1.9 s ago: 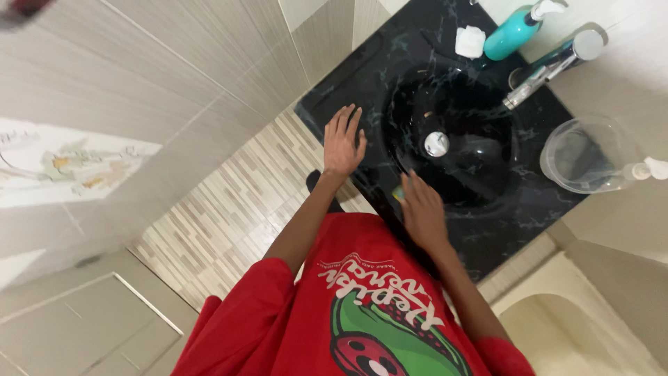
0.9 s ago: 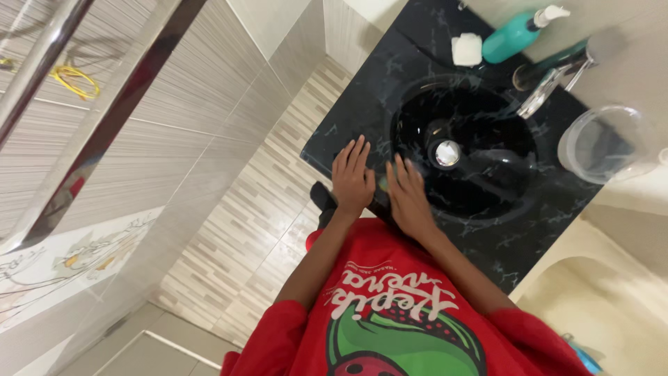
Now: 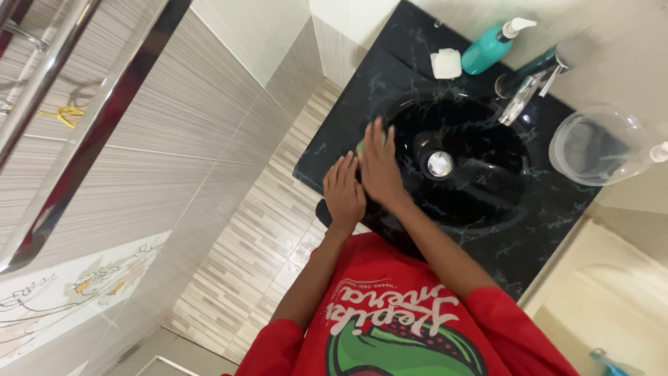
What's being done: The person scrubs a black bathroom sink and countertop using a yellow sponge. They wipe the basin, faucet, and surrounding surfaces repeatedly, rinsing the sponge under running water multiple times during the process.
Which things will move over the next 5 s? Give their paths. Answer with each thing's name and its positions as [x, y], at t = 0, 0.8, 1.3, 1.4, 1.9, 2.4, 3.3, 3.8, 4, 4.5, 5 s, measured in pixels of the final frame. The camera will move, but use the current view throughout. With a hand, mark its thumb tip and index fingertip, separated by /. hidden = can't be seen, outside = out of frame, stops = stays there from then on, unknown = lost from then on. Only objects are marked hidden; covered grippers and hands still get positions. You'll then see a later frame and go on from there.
yellow and green sponge: [367, 145] [385, 107] [368, 142] [367, 146] [382, 123] [451, 84] [418, 109] [474, 95] [423, 95] [419, 211] [427, 207]
left hand: [357, 181]/[355, 159] [356, 180]/[355, 159] [360, 180]/[353, 161] [360, 183]/[354, 162] [357, 183]/[355, 163] [357, 181]/[355, 162] [358, 183]/[356, 165] [360, 182]/[357, 164] [360, 181]/[357, 165] [362, 183]/[356, 164] [438, 228]/[438, 210]
right hand: [361, 155]/[372, 127] [364, 142]/[377, 115] [360, 161]/[361, 153] [357, 165]/[360, 159] [373, 135]/[377, 127] [441, 95]/[439, 89] [396, 114]/[423, 103] [469, 102]/[471, 95] [422, 107]/[420, 106] [424, 221]/[425, 215] [438, 238]/[438, 219]

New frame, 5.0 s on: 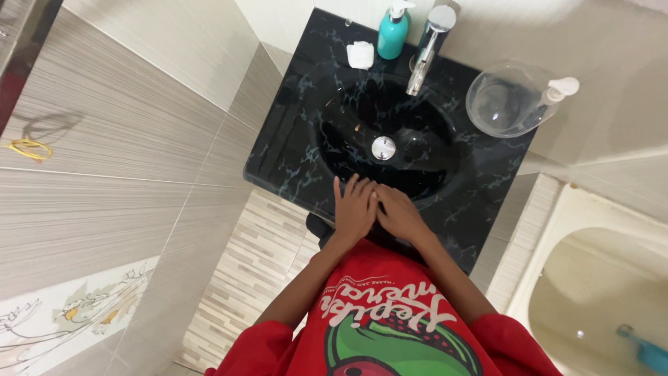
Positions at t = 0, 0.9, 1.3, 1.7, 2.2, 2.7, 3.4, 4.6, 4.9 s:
yellow and green sponge: [363, 181] [378, 174] [364, 183] [415, 183] [388, 187] [357, 178] [407, 184] [396, 110] [388, 106]
left hand: [374, 197]/[372, 181] [370, 180]/[362, 171] [351, 185]/[346, 173] [420, 189]/[401, 183] [379, 190]/[367, 189] [348, 179]/[346, 177] [393, 143]/[392, 141] [394, 110]/[398, 114] [388, 102]/[395, 105]
right hand: [376, 207]/[374, 189] [425, 203]/[424, 182] [432, 203]/[439, 178] [432, 203]/[440, 178] [432, 200]/[441, 175] [411, 206]/[407, 188] [410, 189]/[412, 183] [405, 98]/[400, 97] [395, 99]/[397, 103]

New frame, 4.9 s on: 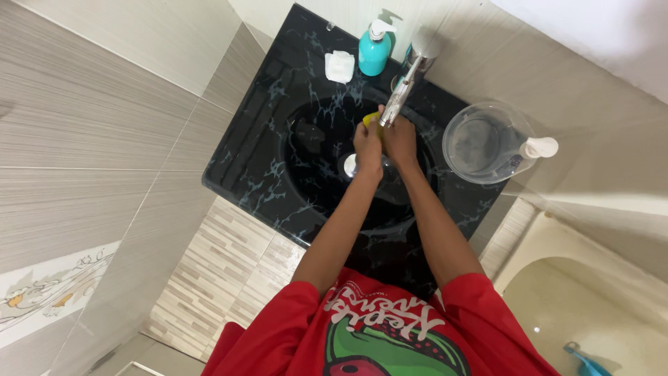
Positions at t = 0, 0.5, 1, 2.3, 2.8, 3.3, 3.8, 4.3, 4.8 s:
yellow and green sponge: [373, 122] [401, 133] [375, 115] [401, 117] [385, 123] [378, 120] [384, 139] [395, 118] [393, 176]
left hand: [373, 118]/[380, 121] [398, 118]/[399, 114] [381, 103]/[387, 121] [395, 99]/[396, 108] [369, 120]/[376, 114] [358, 113]/[360, 110] [415, 72]/[420, 46] [408, 108]/[407, 78] [348, 210]/[347, 205]
right hand: [380, 116]/[383, 120] [406, 123]/[400, 125] [390, 117]/[390, 121] [397, 125]/[391, 128] [390, 123]/[392, 114] [389, 113]/[384, 105] [396, 111]/[384, 99] [403, 110]/[384, 101] [394, 176]/[386, 170]

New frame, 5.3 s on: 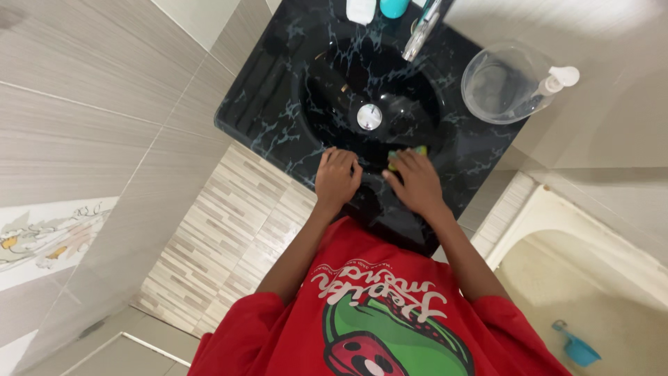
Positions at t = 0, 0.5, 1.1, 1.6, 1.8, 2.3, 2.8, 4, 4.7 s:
yellow and green sponge: [407, 156] [392, 163] [379, 158] [338, 147] [336, 157] [310, 124] [315, 105] [306, 100] [321, 147]
left hand: [356, 160]/[355, 159] [354, 158]/[353, 158] [355, 160]/[354, 152] [330, 148]/[330, 139] [316, 143]/[319, 137] [292, 121]/[295, 111] [290, 126]/[293, 114] [282, 133]/[286, 119] [280, 132]/[283, 121]
right hand: [387, 174]/[393, 160] [373, 182]/[375, 160] [368, 175]/[366, 154] [336, 153]/[339, 139] [332, 170]/[342, 145] [305, 131]/[315, 117] [306, 114]/[323, 99] [299, 109]/[314, 93] [317, 157]/[316, 142]

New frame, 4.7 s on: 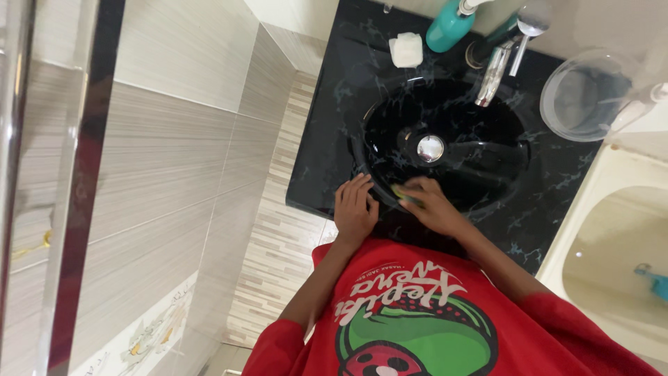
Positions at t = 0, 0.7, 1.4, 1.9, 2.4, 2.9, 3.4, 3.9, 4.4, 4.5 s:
yellow and green sponge: [404, 193] [397, 185] [446, 105] [415, 190] [454, 97] [442, 188] [390, 119] [389, 127] [390, 160] [388, 147]
left hand: [368, 195]/[370, 184] [368, 192]/[370, 182] [368, 192]/[370, 181] [369, 192]/[371, 182] [371, 192]/[373, 182] [372, 191]/[373, 181] [370, 190]/[372, 180] [372, 190]/[373, 179] [389, 179]/[386, 158] [405, 172]/[398, 146]
right hand: [403, 205]/[397, 189] [397, 199]/[392, 185] [449, 105]/[459, 103] [429, 201]/[413, 186] [459, 115]/[447, 108] [451, 195]/[444, 181] [392, 118]/[399, 110] [398, 128]/[397, 120] [410, 194]/[409, 185] [413, 190]/[414, 177]

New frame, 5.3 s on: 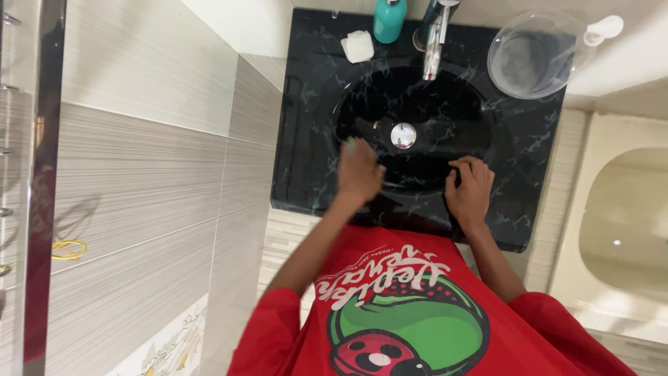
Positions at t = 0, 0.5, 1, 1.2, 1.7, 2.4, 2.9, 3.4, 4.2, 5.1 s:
yellow and green sponge: [352, 146] [351, 157] [382, 175] [348, 159] [407, 194] [473, 170] [419, 173] [479, 143] [466, 178] [465, 180]
left hand: [381, 168]/[367, 145] [356, 164]/[354, 145] [394, 187]/[394, 179] [370, 172]/[364, 154] [407, 185]/[399, 169] [482, 178]/[466, 159] [424, 169]/[406, 160] [486, 148]/[466, 131] [421, 177]/[418, 173] [423, 186]/[421, 179]
right hand: [452, 172]/[453, 164] [455, 172]/[455, 163] [454, 173]/[454, 164] [456, 171]/[455, 163] [458, 176]/[456, 167] [484, 186]/[479, 174] [491, 186]/[485, 174] [510, 178]/[511, 163] [446, 198]/[448, 173] [450, 205]/[442, 183]

